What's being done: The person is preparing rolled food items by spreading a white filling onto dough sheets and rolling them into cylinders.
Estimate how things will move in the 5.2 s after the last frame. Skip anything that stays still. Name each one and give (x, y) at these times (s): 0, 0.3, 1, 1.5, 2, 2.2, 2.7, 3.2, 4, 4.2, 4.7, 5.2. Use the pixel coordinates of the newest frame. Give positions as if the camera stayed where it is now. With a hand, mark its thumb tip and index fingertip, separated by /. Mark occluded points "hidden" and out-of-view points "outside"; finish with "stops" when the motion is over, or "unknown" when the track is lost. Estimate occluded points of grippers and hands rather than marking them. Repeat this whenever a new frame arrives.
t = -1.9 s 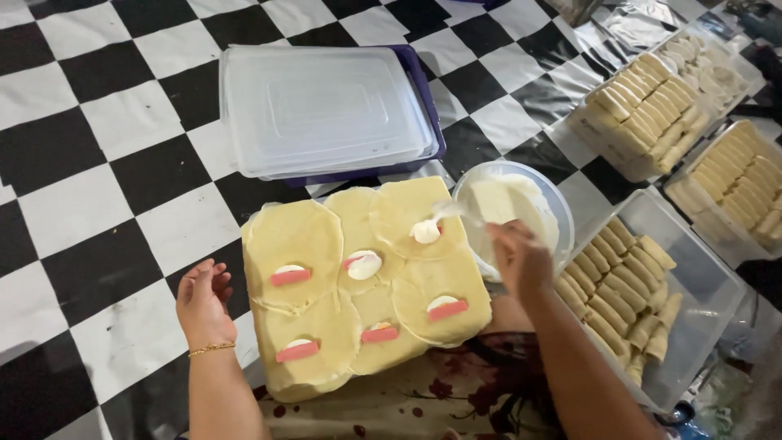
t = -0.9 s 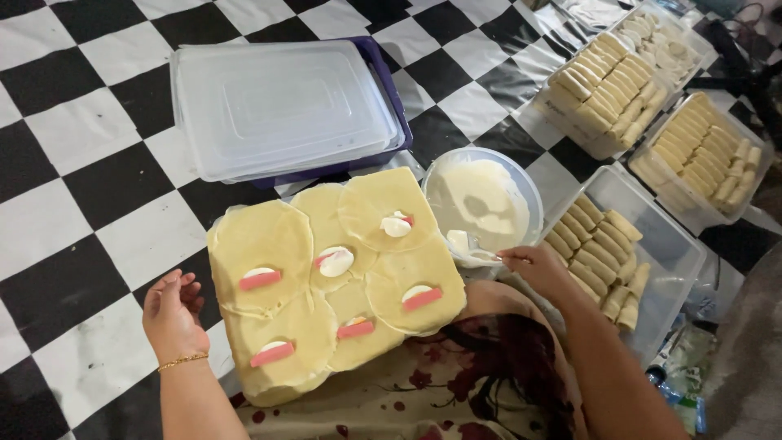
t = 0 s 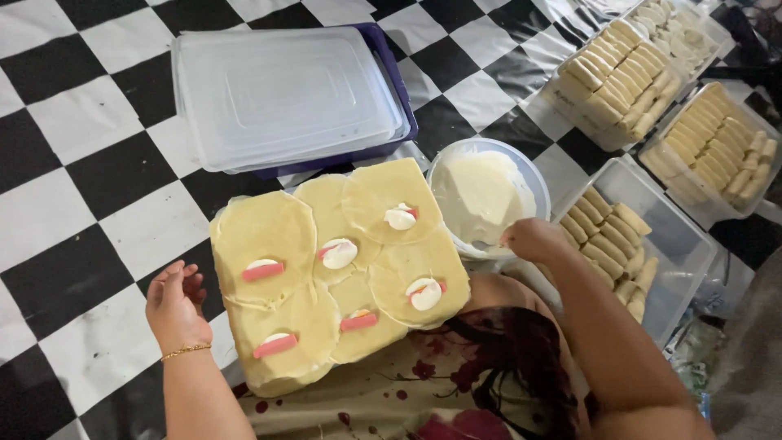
metal spoon: (490, 246) (490, 245) (464, 221) (496, 250) (483, 240) (389, 241) (443, 195) (513, 240) (384, 285) (292, 351) (366, 309) (403, 320)
left hand: (177, 269)/(177, 264) (187, 263)/(187, 259) (186, 263)/(186, 258) (186, 268)/(186, 263) (189, 267)/(188, 261) (196, 268)/(195, 262) (189, 273)/(189, 267) (179, 277)/(180, 272) stops
right hand: (512, 239)/(506, 243) (518, 255)/(514, 249) (496, 246)/(495, 246) (517, 242)/(515, 243) (509, 251)/(507, 246) (430, 257)/(418, 249) (442, 213)/(432, 208) (533, 234)/(533, 242) (423, 294)/(412, 285) (336, 347)/(321, 345) (401, 326)/(392, 317) (439, 327)/(428, 316)

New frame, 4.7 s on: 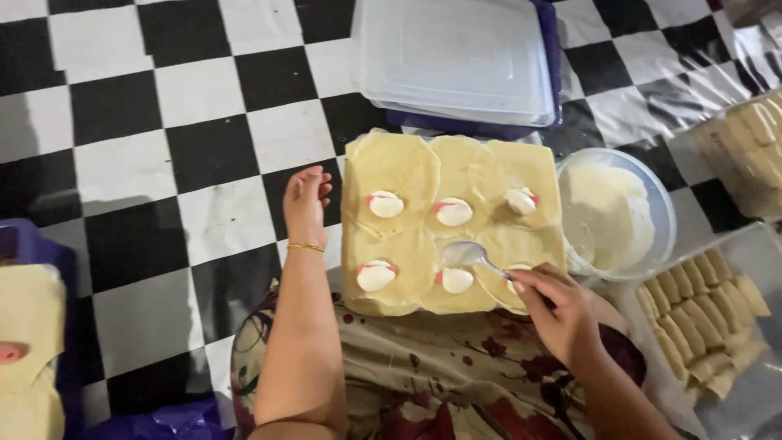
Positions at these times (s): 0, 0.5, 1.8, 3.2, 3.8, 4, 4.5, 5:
metal spoon: (483, 260) (506, 286) (528, 283) (597, 281) (623, 244) (635, 246) (607, 263) (607, 263)
left hand: (317, 174)/(318, 170) (318, 174)/(319, 171) (321, 171)/(322, 167) (324, 172)/(325, 167) (323, 173)/(324, 169) (348, 183)/(341, 179) (369, 236)/(363, 230) (370, 200)/(367, 201)
right hand: (514, 287)/(507, 276) (537, 304)/(527, 291) (555, 310)/(539, 292) (619, 313)/(622, 305) (646, 278)/(643, 263) (651, 267)/(649, 266) (478, 236)/(476, 221) (412, 202)/(412, 200)

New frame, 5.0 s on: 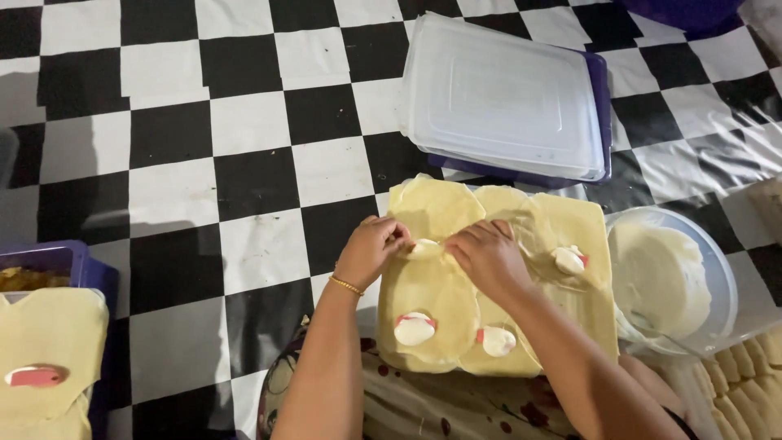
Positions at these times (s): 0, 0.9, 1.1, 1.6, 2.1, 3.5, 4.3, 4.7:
yellow dough wrapper with filling: (429, 225) (435, 217) (438, 217) (440, 229) (437, 225) (453, 223) (438, 221) (439, 222)
left hand: (408, 244)/(405, 245) (381, 248)/(384, 238) (389, 243)/(390, 240) (420, 248)/(424, 240) (426, 262)/(428, 232) (454, 282)/(457, 254) (425, 247)/(424, 227) (424, 260)/(428, 235)
right hand: (451, 250)/(451, 247) (418, 258)/(410, 250) (425, 255)/(410, 242) (476, 264)/(475, 263) (450, 245)/(447, 251) (475, 239)/(489, 246) (450, 236)/(449, 231) (449, 235)/(451, 231)

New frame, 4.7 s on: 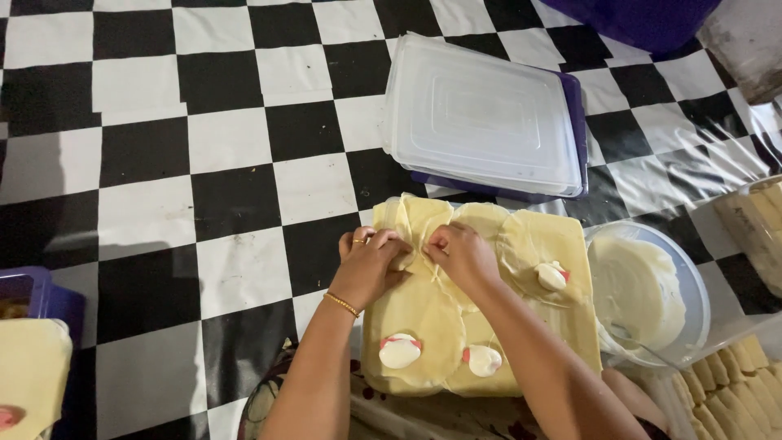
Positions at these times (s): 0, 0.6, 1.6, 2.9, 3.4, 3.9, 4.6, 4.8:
yellow dough wrapper with filling: (419, 240) (422, 241) (426, 213) (459, 254) (551, 412) outside (664, 410) (659, 409)
left hand: (405, 278)/(408, 252) (409, 260)/(406, 237) (420, 216)/(420, 207) (455, 276)/(470, 250) (531, 386)/(542, 366) (559, 423)/(570, 419) (385, 390)/(408, 387) (403, 395)/(425, 390)
right hand: (429, 253)/(431, 248) (431, 267)/(433, 253) (445, 229)/(437, 212) (487, 232)/(475, 213) outside/(571, 365) outside (672, 419)/(674, 422) (669, 423)/(670, 422)

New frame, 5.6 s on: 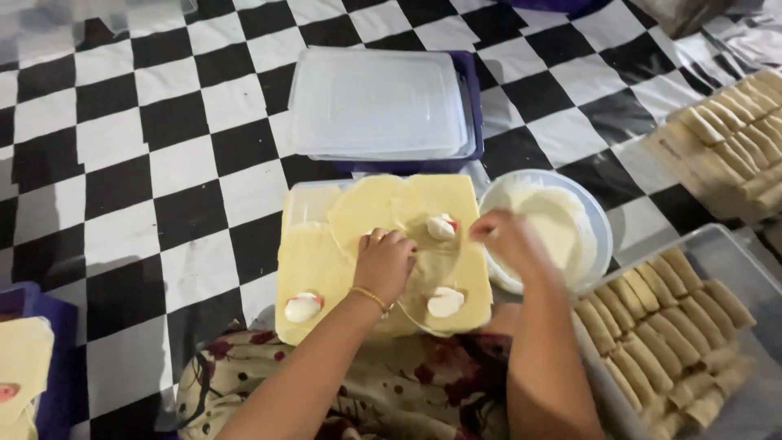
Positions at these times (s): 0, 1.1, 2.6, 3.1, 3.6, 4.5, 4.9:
yellow dough wrapper with filling: (437, 214) (432, 208) (424, 200) (440, 208) (447, 210) (438, 201) (441, 202)
left hand: (415, 260)/(414, 253) (428, 242)/(423, 241) (395, 224)/(395, 223) (421, 225)/(424, 223) (437, 239)/(436, 225) (416, 196)/(413, 187) (430, 221)/(431, 211)
right hand: (477, 241)/(476, 232) (443, 246)/(450, 243) (426, 224)/(419, 222) (487, 240)/(481, 215) (477, 226)/(479, 222) (449, 214)/(453, 198) (471, 201)/(471, 189)

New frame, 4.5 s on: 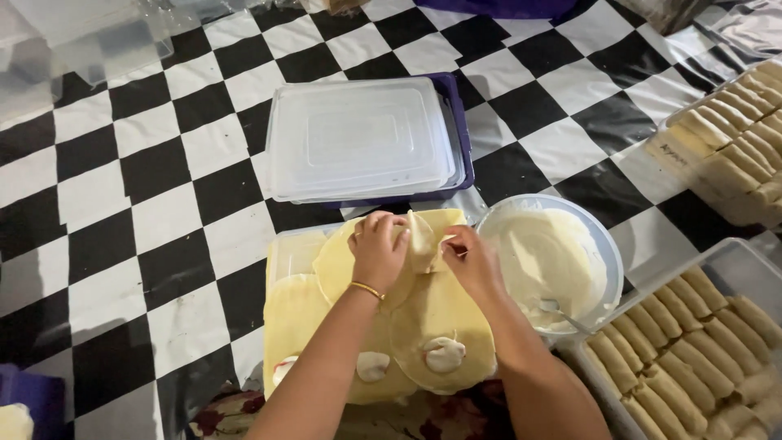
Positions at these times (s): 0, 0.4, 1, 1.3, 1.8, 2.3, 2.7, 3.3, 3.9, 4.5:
left hand: (409, 237)/(404, 227) (425, 263)/(425, 251) (450, 301)/(449, 265) (438, 277)/(432, 245) (426, 274)/(423, 257) (420, 236)/(409, 229) (417, 239)/(416, 230) (423, 268)/(425, 253) (427, 250)/(433, 242) (428, 252)/(426, 237)
right hand: (446, 253)/(448, 235) (468, 236)/(466, 223) (468, 207)/(457, 198) (460, 218)/(455, 212) (444, 268)/(448, 260) (444, 242)/(443, 238) (448, 240)/(439, 223) (458, 268)/(456, 254) (456, 259)/(449, 244) (455, 257)/(452, 239)

